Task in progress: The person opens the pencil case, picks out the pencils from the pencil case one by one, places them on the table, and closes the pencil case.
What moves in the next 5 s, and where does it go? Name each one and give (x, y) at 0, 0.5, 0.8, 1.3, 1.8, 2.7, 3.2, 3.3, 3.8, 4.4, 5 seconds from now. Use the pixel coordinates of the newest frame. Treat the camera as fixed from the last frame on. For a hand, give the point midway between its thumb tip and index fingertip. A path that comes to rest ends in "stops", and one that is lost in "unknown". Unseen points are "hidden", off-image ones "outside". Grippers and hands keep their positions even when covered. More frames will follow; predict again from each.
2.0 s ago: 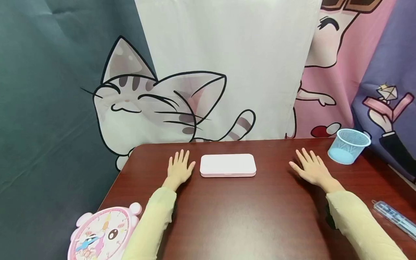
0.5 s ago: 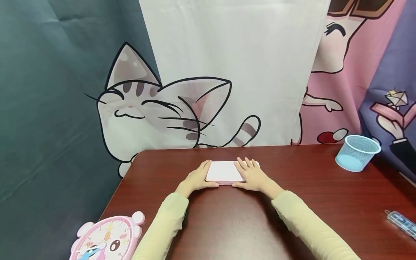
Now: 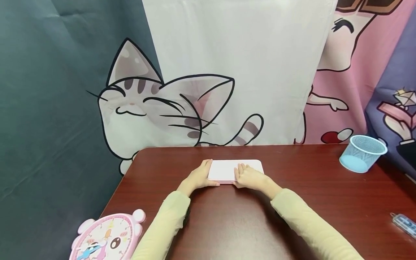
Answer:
dark blue pencil: hidden hidden hidden hidden hidden (286, 164) (292, 169) stops
dark blue pencil: hidden hidden hidden hidden hidden hidden hidden hidden hidden (234, 168) (256, 166)
left hand: (216, 172) (214, 171) (208, 168) (212, 160) (214, 165) (213, 168) stops
right hand: (236, 176) (238, 175) (256, 168) (260, 153) (254, 168) (306, 166) (312, 172) (311, 171) (272, 167) (251, 173) (273, 166)

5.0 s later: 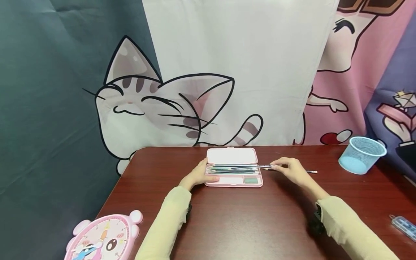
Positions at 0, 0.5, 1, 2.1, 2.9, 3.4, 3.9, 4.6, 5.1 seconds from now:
dark blue pencil: (255, 167) (289, 167) (291, 172) stops
teal pencil: hidden hidden hidden (233, 170) (255, 166) (294, 173) stops
right hand: (272, 167) (310, 170) (312, 175) (251, 175) (272, 167) (315, 175) (312, 176) (256, 173) (250, 172)

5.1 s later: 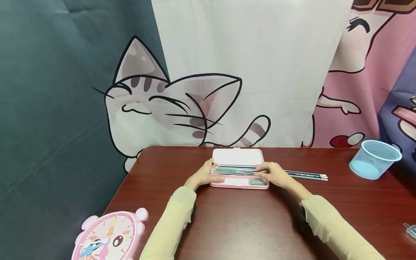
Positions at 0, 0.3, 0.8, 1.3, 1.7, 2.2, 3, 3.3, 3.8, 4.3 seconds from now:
dark blue pencil: (239, 170) (250, 166) (293, 171) (300, 177) stops
teal pencil: hidden hidden hidden hidden hidden (238, 167) (275, 168) (300, 175) (301, 180) (303, 181)
right hand: (256, 174) (267, 168) (308, 173) (319, 180) (282, 170) (255, 173) (294, 171) (321, 179) (317, 180) (259, 171)

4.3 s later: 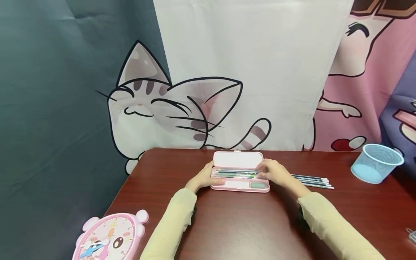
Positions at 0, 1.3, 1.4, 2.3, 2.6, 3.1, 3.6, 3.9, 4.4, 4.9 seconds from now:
dark blue pencil: (239, 172) (302, 185) (302, 186) (306, 197) stops
teal pencil: hidden hidden hidden (239, 172) (243, 170) (297, 173) (302, 185) (307, 186) stops
left hand: (219, 170) (219, 170) (219, 170) (219, 170) (219, 170) (218, 170) (219, 170) (219, 169) (215, 163) (212, 164)
right hand: (259, 174) (326, 188) (326, 189) (257, 174) (262, 172) (316, 179) (322, 190) (307, 181) (266, 167) (265, 153)

